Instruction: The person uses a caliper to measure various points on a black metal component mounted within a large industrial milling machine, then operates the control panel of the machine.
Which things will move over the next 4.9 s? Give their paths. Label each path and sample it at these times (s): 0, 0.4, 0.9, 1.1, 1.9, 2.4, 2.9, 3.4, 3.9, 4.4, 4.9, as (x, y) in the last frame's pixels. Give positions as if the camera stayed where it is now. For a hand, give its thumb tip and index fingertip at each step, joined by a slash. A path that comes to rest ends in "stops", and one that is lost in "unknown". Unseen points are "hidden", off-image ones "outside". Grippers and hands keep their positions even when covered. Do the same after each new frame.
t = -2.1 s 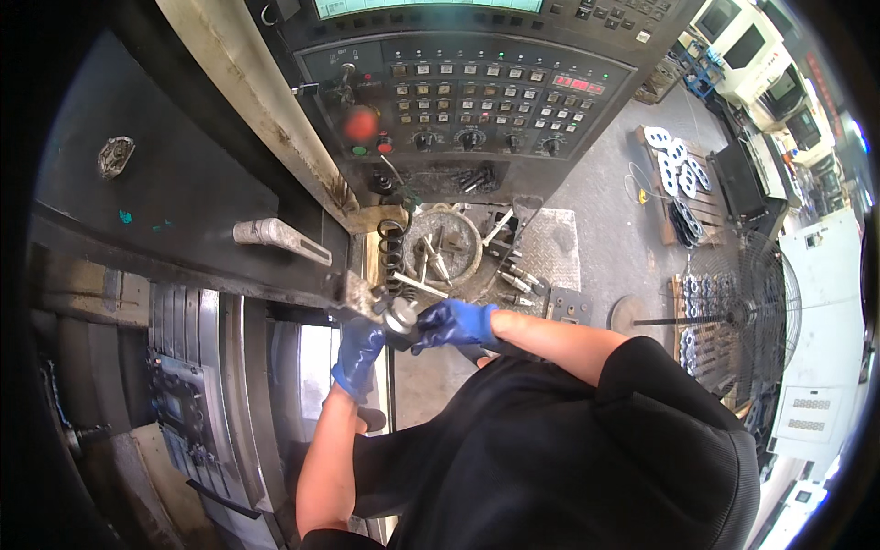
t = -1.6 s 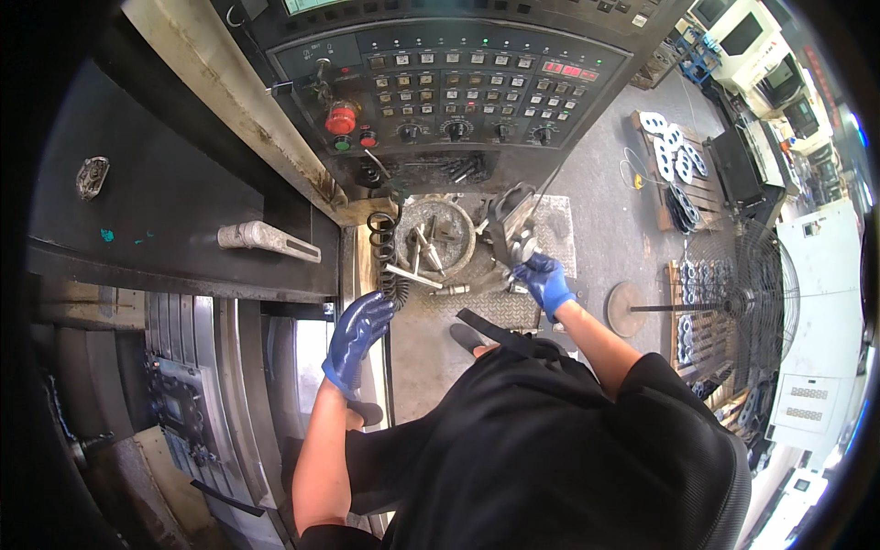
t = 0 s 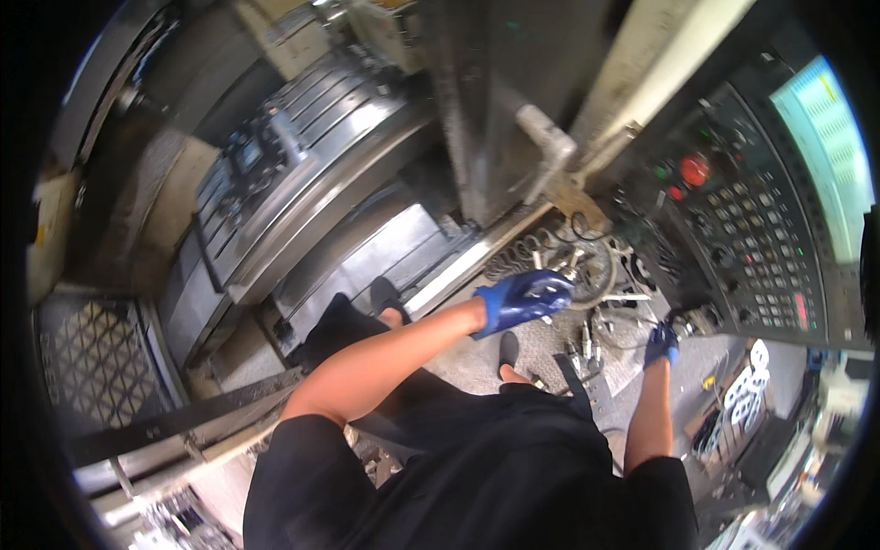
steel vernier caliper: hidden hidden hidden hidden hidden hidden hidden hidden hidden (374, 160) (311, 194)
left hand: (556, 308)/(569, 287) (535, 300)/(544, 284) (532, 301)/(545, 286) (531, 304)/(543, 285) (505, 321)/(504, 310) (493, 334)/(497, 321) (491, 318)/(487, 283) (492, 317)/(490, 283) (358, 369)/(346, 314) (363, 356)/(372, 358) (346, 363)/(361, 384)
right hand: (665, 324)/(667, 320) (658, 318)/(664, 319) (656, 328)/(658, 325) (628, 336)/(624, 334) (558, 149)/(582, 115) (563, 110)/(564, 98) (538, 149)/(543, 121) unknown

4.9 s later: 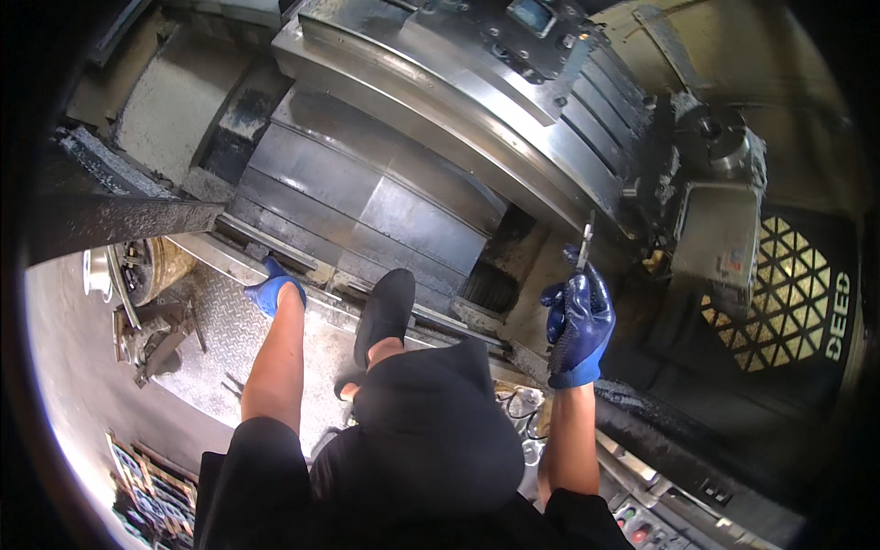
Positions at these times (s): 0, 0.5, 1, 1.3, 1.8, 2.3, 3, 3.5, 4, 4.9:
steel vernier caliper: (584, 250) (547, 173) (592, 159) (522, 145) (522, 46) (519, 50) (521, 51) (524, 47) (519, 42) (476, 14)
left hand: (265, 256)/(250, 285) (262, 262)/(249, 292) (263, 260)/(250, 292) (270, 269)/(251, 309) (265, 305)/(248, 346) (266, 323)/(254, 358) (269, 330)/(257, 365) (261, 324)/(252, 360) (267, 332)/(256, 360) (291, 337)/(279, 354)
right hand: (573, 274)/(567, 254) (552, 185)/(536, 182) (591, 175)/(579, 175) (526, 157)/(529, 151) (514, 54)/(524, 50) (515, 57)/(520, 47) (512, 56)/(520, 49) (517, 57)/(523, 50) (516, 50)/(505, 46) (494, 20)/(471, 8)

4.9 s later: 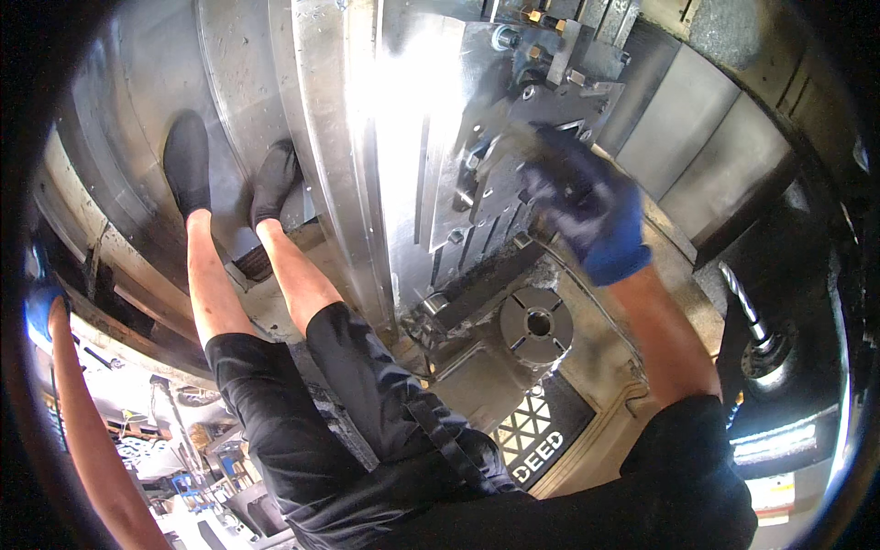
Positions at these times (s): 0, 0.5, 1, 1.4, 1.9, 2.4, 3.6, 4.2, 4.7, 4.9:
steel vernier caliper: (529, 148) (587, 92) (564, 85) (548, 111) (562, 99) stops
left hand: (55, 257)/(42, 272) (72, 269)/(61, 278) (86, 280)/(76, 285) unknown
right hand: (529, 186)/(538, 133) (594, 120)/(605, 89) (574, 104)/(572, 67) (562, 138)/(564, 106) (596, 136)/(592, 110) (589, 121)/(576, 66) (594, 128)/(580, 77) (584, 122)/(568, 71) (590, 121)/(574, 73) (588, 127)/(573, 76)

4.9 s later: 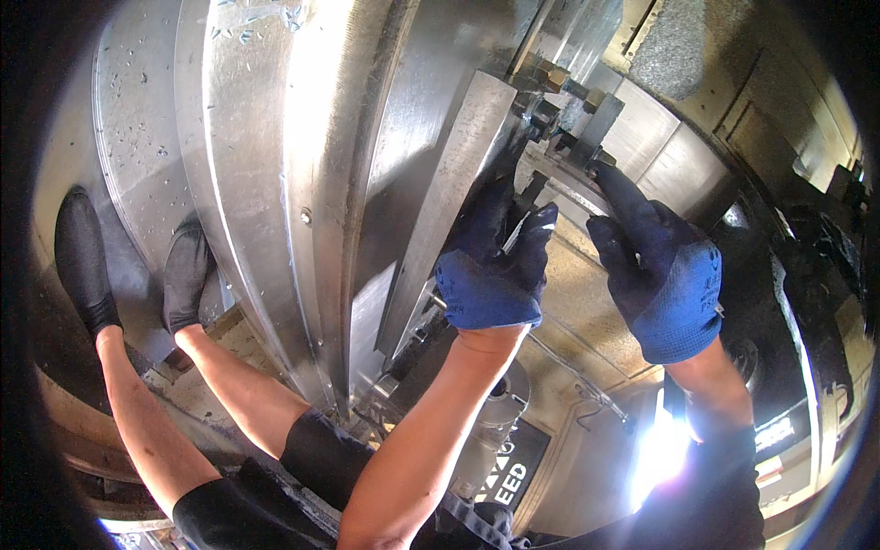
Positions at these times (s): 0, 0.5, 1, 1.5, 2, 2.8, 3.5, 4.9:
steel vernier caliper: (580, 186) (581, 187) (584, 187) (580, 187) (584, 189) (581, 192) (541, 243) (548, 240)
left hand: (547, 227)/(517, 182) (548, 223)/(520, 185) (551, 220)/(514, 183) (545, 223)/(513, 187) (543, 223)/(509, 193) (504, 258)/(489, 227) (516, 266)/(478, 232) (515, 259)/(488, 224)
right hand: (612, 230)/(608, 171) (612, 230)/(610, 172) (613, 227)/(611, 174) (603, 223)/(606, 169) (603, 224)/(605, 169) (605, 225)/(608, 168) (565, 278)/(562, 226) (570, 274)/(570, 227)

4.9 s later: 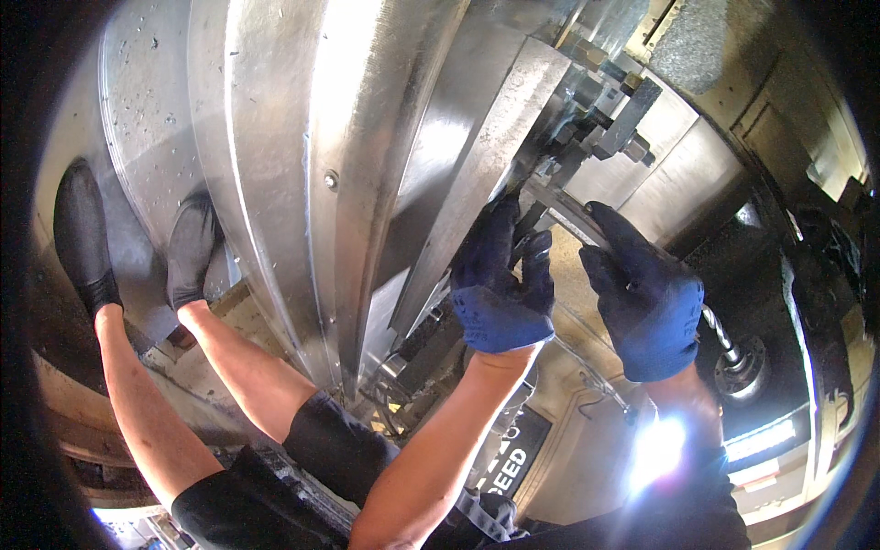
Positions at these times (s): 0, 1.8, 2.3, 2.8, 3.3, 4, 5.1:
steel vernier caliper: (577, 220) (597, 239) (591, 234) (584, 228) stops
right hand: (598, 256)/(601, 208) (617, 249)/(592, 240) (622, 267)/(606, 269) (608, 269)/(601, 262) (620, 243)/(611, 264) (619, 242)/(617, 259) (623, 277)/(608, 247)

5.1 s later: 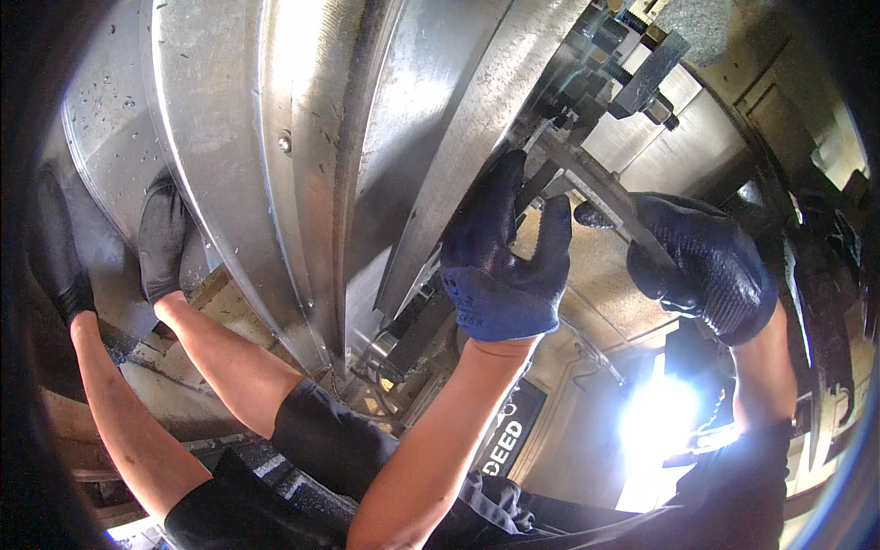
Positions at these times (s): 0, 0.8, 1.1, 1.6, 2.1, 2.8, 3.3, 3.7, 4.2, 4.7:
steel vernier caliper: (605, 195) (608, 193) (608, 193) (608, 191) (609, 191) (687, 176) (476, 364) (492, 314) (510, 215) (504, 204)
left hand: (559, 205)/(518, 158) (560, 202)/(524, 159) (558, 202)/(525, 161) (562, 205)/(526, 162) (559, 206)/(523, 163) (535, 228)/(518, 171) (448, 246)/(458, 197) (314, 344)/(308, 292) unknown
right hand: (644, 256)/(626, 221) (656, 203)/(631, 243) (646, 202)/(618, 257) (650, 198)/(622, 263) (651, 191)/(627, 270) (668, 294)/(641, 263) (479, 418)/(472, 383) (471, 347)/(464, 315) (500, 231)/(503, 200) (489, 215)/(507, 197)

